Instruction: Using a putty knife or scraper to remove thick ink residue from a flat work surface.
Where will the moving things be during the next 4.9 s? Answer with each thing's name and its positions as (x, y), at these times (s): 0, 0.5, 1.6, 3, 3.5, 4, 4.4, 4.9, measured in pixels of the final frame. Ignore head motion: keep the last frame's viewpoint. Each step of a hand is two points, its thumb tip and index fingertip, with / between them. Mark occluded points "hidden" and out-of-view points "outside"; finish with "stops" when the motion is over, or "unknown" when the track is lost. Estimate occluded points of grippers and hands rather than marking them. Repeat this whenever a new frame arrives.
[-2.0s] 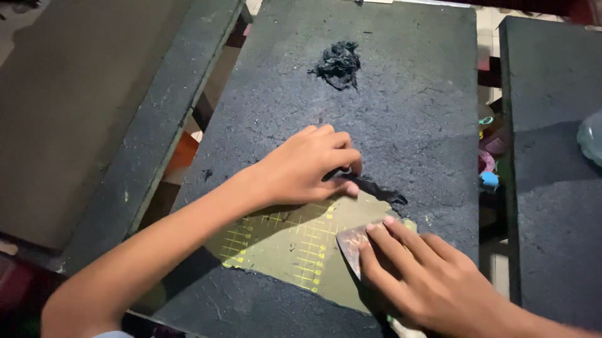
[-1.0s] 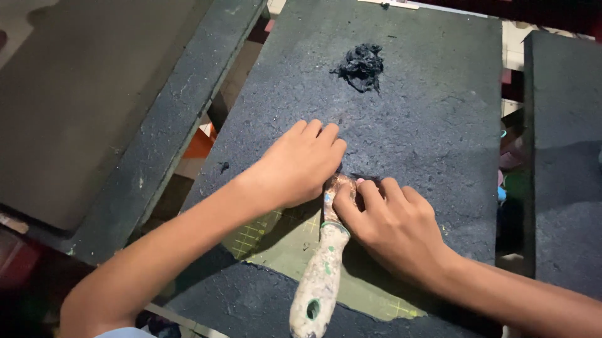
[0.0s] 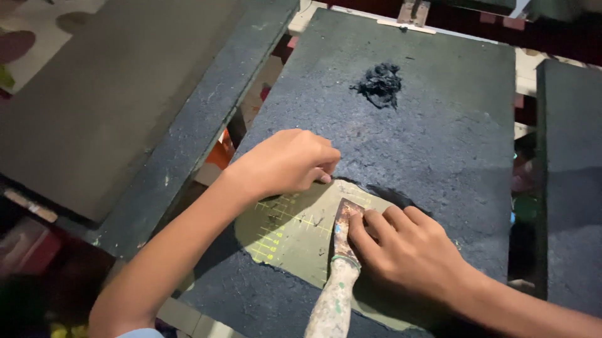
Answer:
putty knife with paint-stained white handle: (343, 272) (348, 263) (326, 250) (319, 246) (325, 252) (318, 239) (322, 256) (326, 247)
left hand: (321, 175)/(313, 176) (314, 164)/(318, 167) (321, 163)/(318, 168) (334, 157)/(331, 154) (342, 143)/(321, 149) (290, 263)/(323, 183) (329, 211)/(337, 193) (336, 193)/(323, 215)
right hand: (359, 228)/(360, 221) (337, 211)/(324, 195) (335, 208)/(327, 191) (348, 203)/(337, 189) (343, 209)/(333, 193) (350, 197)/(336, 181) (355, 213)/(346, 199) (347, 192)/(348, 180)

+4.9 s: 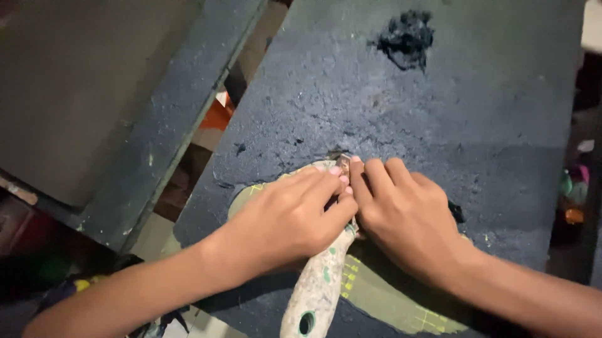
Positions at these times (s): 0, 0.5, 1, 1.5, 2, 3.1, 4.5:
putty knife with paint-stained white handle: (332, 246) (343, 236) (350, 235) (365, 202) (369, 215) (340, 223) (330, 210)
left hand: (345, 185)/(329, 211) (344, 164)/(351, 173) (350, 160)/(338, 193) (358, 168)/(349, 171) (346, 179)/(361, 163) (359, 152)/(347, 178) (353, 153)/(335, 173)
right hand: (360, 178)/(361, 163) (388, 182)/(377, 182) (384, 176)/(371, 159) (378, 177)/(388, 173) (363, 196)/(377, 177) (401, 190)/(392, 207) (378, 175)/(377, 175)

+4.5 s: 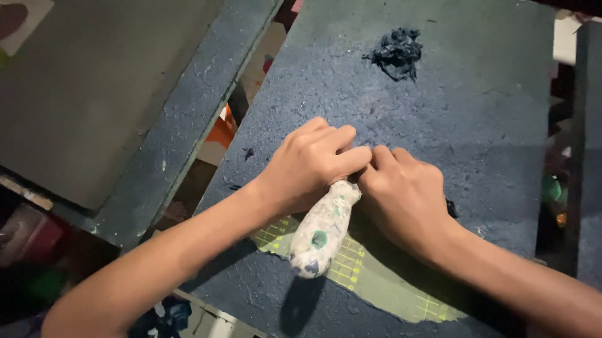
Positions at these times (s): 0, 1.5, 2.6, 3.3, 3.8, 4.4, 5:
putty knife with paint-stained white handle: (334, 207) (381, 189) (335, 152) (338, 199) (337, 149) (553, 155) (419, 241)
left hand: (355, 152)/(339, 170) (373, 118)/(365, 139) (367, 127)/(361, 130) (339, 154)/(353, 165) (359, 144)/(354, 139) (349, 147)/(350, 143) (321, 134)/(321, 130)
right hand: (377, 175)/(376, 174) (375, 133)/(395, 139) (360, 149)/(375, 144) (363, 175)/(373, 175) (367, 170)/(376, 160) (465, 128)/(453, 107) (378, 201)/(345, 188)

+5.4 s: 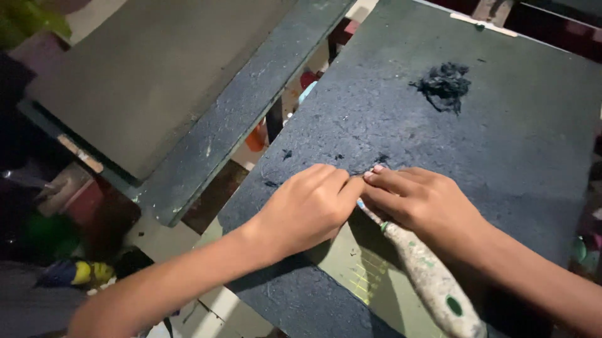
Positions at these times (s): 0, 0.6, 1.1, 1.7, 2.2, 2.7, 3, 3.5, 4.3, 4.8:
putty knife with paint-stained white handle: (404, 242) (407, 257) (400, 235) (384, 247) (374, 268) (383, 232) (387, 269) (393, 250) (381, 262) (351, 256)
left hand: (350, 188)/(346, 197) (346, 198)/(351, 204) (341, 182)/(345, 188) (346, 190)/(342, 205) (332, 208)/(346, 208) (335, 188)/(346, 182) (347, 205)/(347, 215) (348, 191)/(354, 192) (331, 205)/(342, 201) (307, 197)/(309, 203)
right hand: (372, 205)/(363, 190) (372, 209)/(364, 203) (367, 192)/(362, 185) (361, 205)/(351, 188) (357, 222)/(355, 213) (358, 208)/(355, 197) (376, 227)/(359, 206) (376, 206)/(371, 203) (363, 224)/(352, 209) (328, 212)/(322, 190)

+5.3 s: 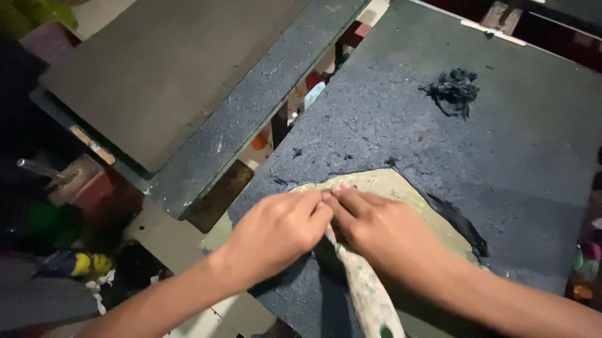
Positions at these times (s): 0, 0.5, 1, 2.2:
putty knife with paint-stained white handle: (354, 265) (357, 260) (337, 251) (358, 235)
left hand: (317, 203)/(311, 220) (300, 210)/(307, 218) (292, 196)/(292, 206) (315, 189)/(325, 191)
right hand: (339, 227)/(329, 199) (342, 230)/(331, 214) (322, 210)/(321, 192) (346, 202)/(341, 192)

